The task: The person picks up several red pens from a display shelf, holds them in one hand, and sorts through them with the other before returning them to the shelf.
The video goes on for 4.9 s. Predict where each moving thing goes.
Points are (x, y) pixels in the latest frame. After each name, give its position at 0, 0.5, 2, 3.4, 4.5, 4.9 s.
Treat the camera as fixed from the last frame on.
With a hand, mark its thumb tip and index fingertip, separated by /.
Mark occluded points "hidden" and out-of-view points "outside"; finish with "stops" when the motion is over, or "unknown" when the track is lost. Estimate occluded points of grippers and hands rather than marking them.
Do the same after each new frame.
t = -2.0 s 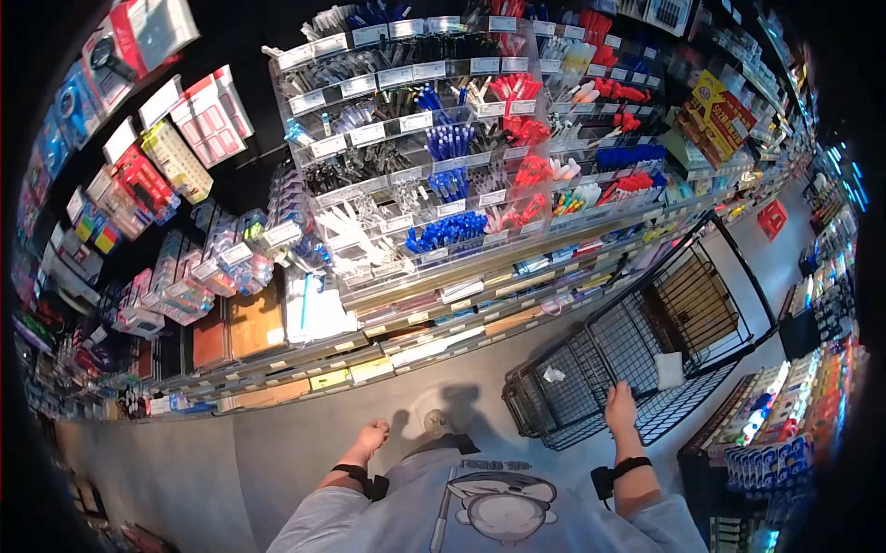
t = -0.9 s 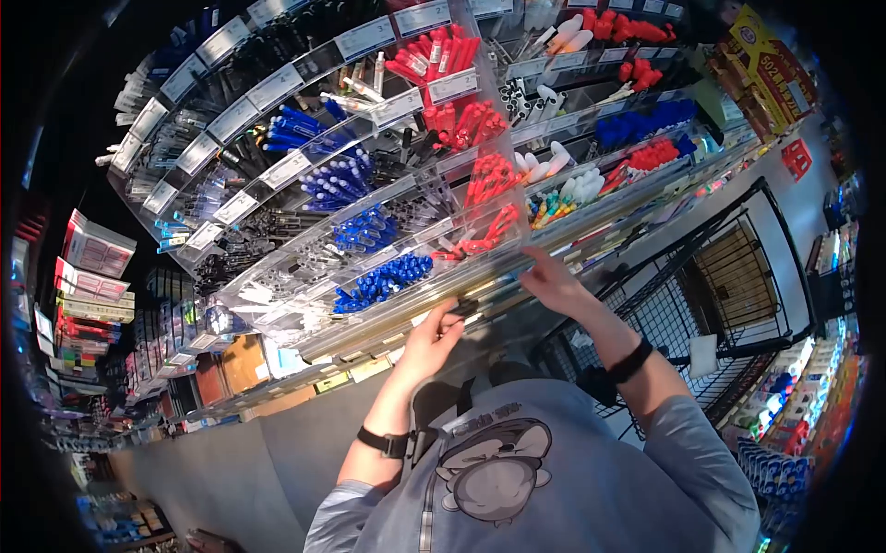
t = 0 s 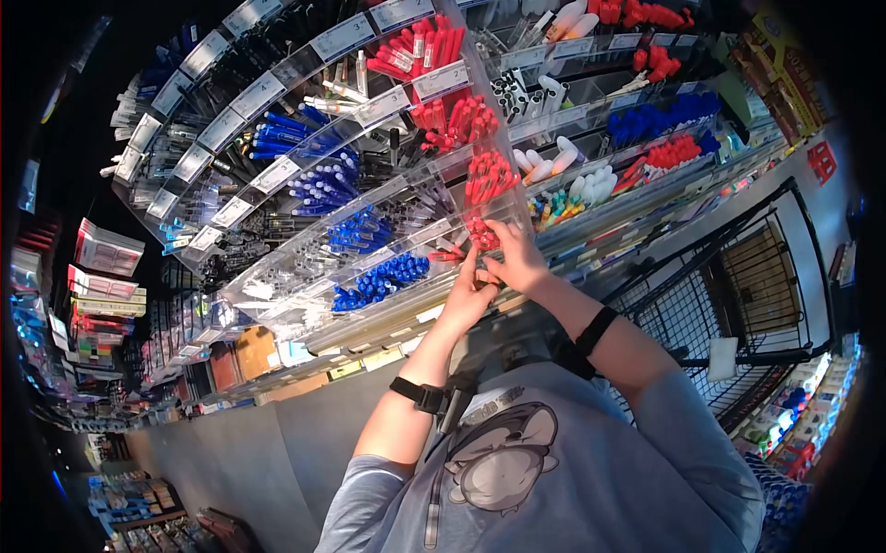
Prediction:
bunch of red pens: (483, 235) (480, 231) (489, 228) (443, 286) (320, 318) (294, 313)
single red pen: hidden hidden hidden (484, 301) (384, 315) (387, 304)
left hand: (494, 289)/(474, 244) (483, 286)/(477, 243) (445, 321)/(449, 295) (448, 332)/(468, 315) (389, 326)/(381, 306) (345, 312)/(347, 299)
right hand: (490, 262)/(490, 225) (479, 242)/(487, 224) (482, 234)/(490, 224) (498, 272)/(490, 280) (429, 337)/(426, 328) (454, 316)/(449, 307)

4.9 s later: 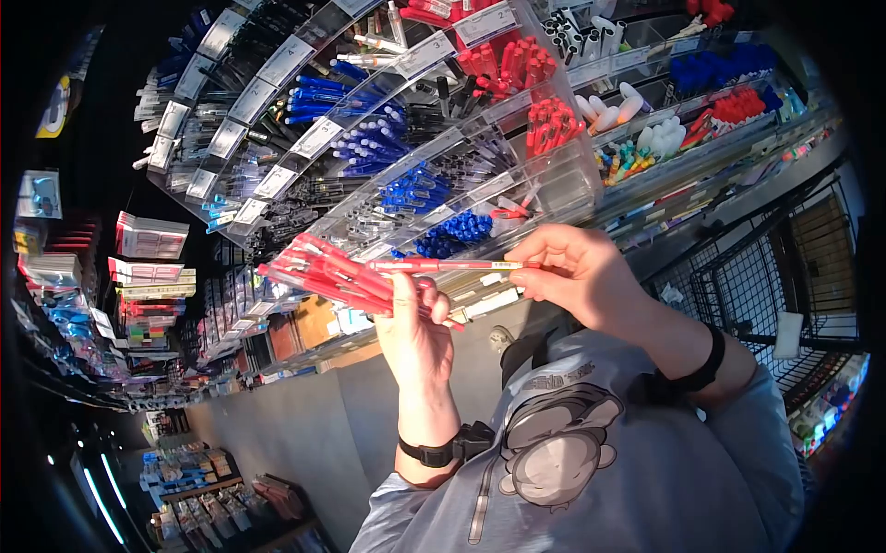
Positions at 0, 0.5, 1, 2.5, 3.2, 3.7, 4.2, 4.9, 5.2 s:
bunch of red pens: (339, 279) (302, 314) (288, 339) (407, 353) (450, 423) (460, 427) (489, 418) (496, 407) (490, 405)
single red pen: (443, 265) (468, 280) (455, 300) (515, 362) (541, 428) (544, 431) (567, 420) (575, 403) (570, 399)
left hand: (395, 276)/(398, 262) (355, 307)/(352, 290) (355, 324)/(342, 303) (450, 362)/(446, 357) (484, 429)/(483, 424) (494, 435)/(493, 429) (519, 428)/(519, 425) (528, 415)/(529, 412) (522, 412)/(523, 410)
right hand: (519, 278)/(513, 268) (546, 276)/(532, 257) (549, 283)/(527, 269) (578, 356)/(564, 351) (590, 424)/(579, 418) (594, 421)/(583, 416) (614, 404)/(606, 403) (617, 385)/(608, 384) (609, 387)/(601, 382)

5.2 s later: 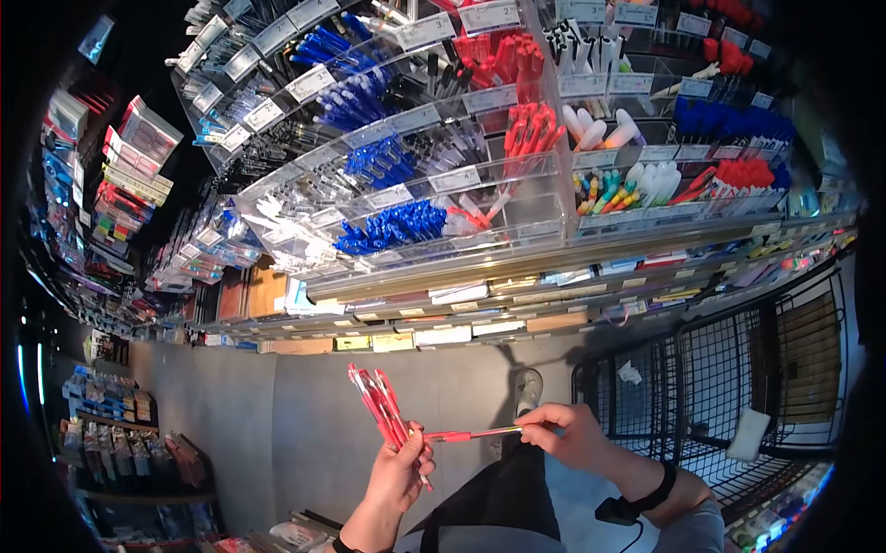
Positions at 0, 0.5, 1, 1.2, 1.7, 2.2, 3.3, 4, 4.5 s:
bunch of red pens: (382, 411) (393, 402) (386, 392) (386, 389) (383, 389) (387, 387) (388, 392) (387, 384) (392, 346)
single red pen: (475, 434) (475, 414) (472, 404) (474, 402) (471, 400) (473, 399) (474, 402) (476, 393) (485, 364)
left hand: (415, 431)/(418, 431) (424, 419)/(428, 420) (419, 412)/(423, 411) (419, 409)/(422, 409) (417, 406)/(421, 406) (420, 404)/(421, 405) (420, 411)/(423, 415) (422, 404)/(422, 406) (424, 365)/(426, 370)
right hand: (526, 432)/(519, 425) (524, 403)/(520, 396) (521, 393)/(516, 387) (521, 390)/(515, 383) (519, 388)/(516, 381) (524, 386)/(518, 378) (529, 382)/(518, 380) (529, 370)/(521, 365) (538, 349)/(531, 347)

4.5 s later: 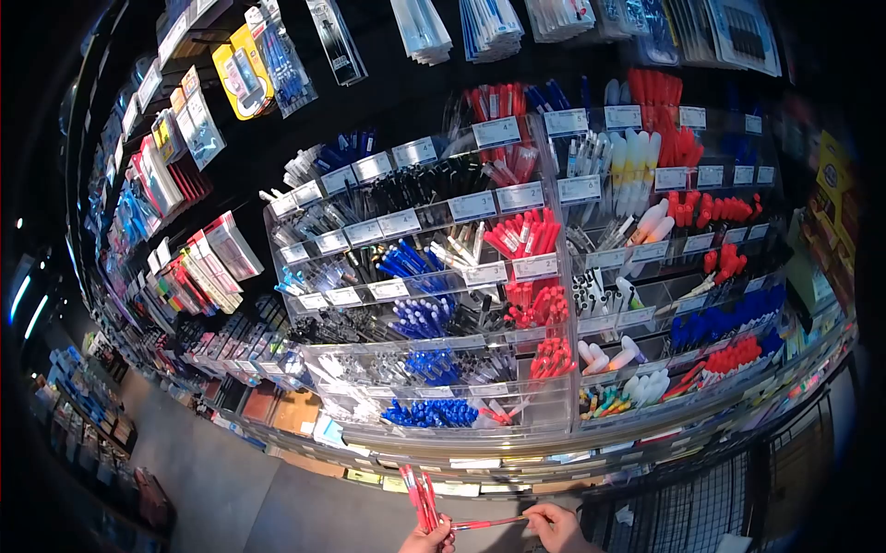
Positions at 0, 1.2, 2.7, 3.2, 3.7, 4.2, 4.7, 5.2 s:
bunch of red pens: (422, 502) (375, 461) (348, 479) (363, 495) (371, 507) (365, 506) (346, 509) (343, 510)
single red pen: (490, 523) (458, 494) (421, 527) (440, 541) (440, 546) (433, 542) (409, 542) (398, 541)
left hand: (444, 518)/(444, 521) (401, 487)/(407, 485) (371, 510)/(376, 506) (386, 525)/(391, 522) (390, 534)/(396, 532) (384, 531)/(391, 530) (364, 532)/(372, 532) (358, 533)/(367, 530)
right hand: (532, 515)/(527, 513) (519, 491)/(512, 487) (469, 537)/(465, 531) (489, 549)/(483, 542) (489, 549)/(485, 543) (487, 542)/(478, 537) (456, 542)/(448, 535) (444, 540)/(440, 536)

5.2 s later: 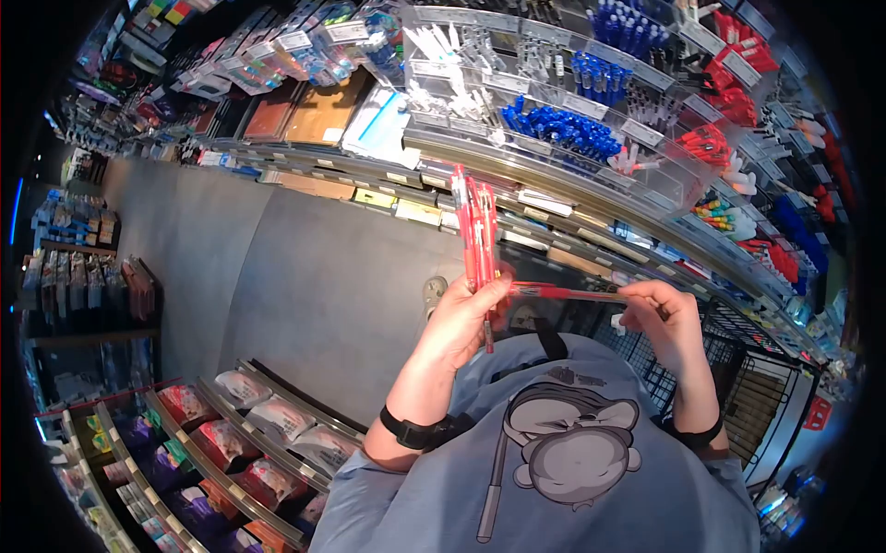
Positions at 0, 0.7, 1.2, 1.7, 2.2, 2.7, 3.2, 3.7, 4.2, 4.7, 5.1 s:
bunch of red pens: (478, 238) (423, 240) (372, 232) (359, 200) (376, 180) (447, 184) (467, 207) (477, 218) (497, 211) (515, 193) (523, 192)
single red pen: (566, 293) (515, 276) (460, 251) (436, 221) (458, 212) (540, 245) (561, 264) (571, 274) (594, 273) (631, 274) (638, 276)
left hand: (505, 277)/(509, 272) (458, 270)/(461, 266) (404, 249)/(409, 246) (386, 217)/(391, 215) (405, 202)/(409, 200) (473, 219)/(473, 220) (499, 246)/(499, 245) (510, 255)/(507, 255) (531, 250)/(527, 248) (559, 243)/(553, 230) unknown
right hand: (632, 300)/(623, 293) (576, 272)/(564, 269) (514, 245)/(504, 244) (490, 219)/(480, 215) (517, 219)/(512, 180) (597, 260)/(606, 207) (618, 276)/(616, 228) (625, 282)/(621, 238) (647, 286)/(640, 256) (675, 295)/(678, 284) (683, 299)/(686, 286)

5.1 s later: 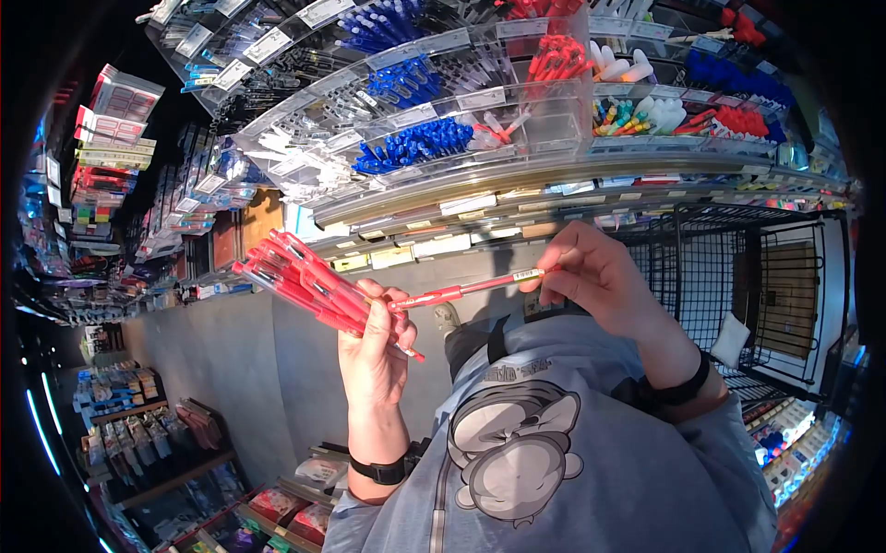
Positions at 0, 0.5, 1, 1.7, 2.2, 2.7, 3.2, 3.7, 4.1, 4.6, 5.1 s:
bunch of red pens: (312, 286) (314, 284) (316, 281) (306, 287) (304, 289) (317, 277) (318, 264) (353, 226) (356, 194) (444, 181) (491, 221)
single red pen: (469, 288) (473, 290) (478, 285) (472, 286) (470, 286) (476, 285) (480, 286) (488, 268) (488, 243) (548, 253) (567, 278)
right hand: (553, 277)/(546, 263) (555, 278)/(549, 263) (559, 274)/(555, 262) (558, 275)/(560, 264) (554, 279)/(558, 267) (564, 275)/(565, 264) (566, 284)/(568, 274) (562, 277)/(563, 269) (562, 259)/(562, 251) (602, 272)/(599, 268) (607, 289)/(601, 285)

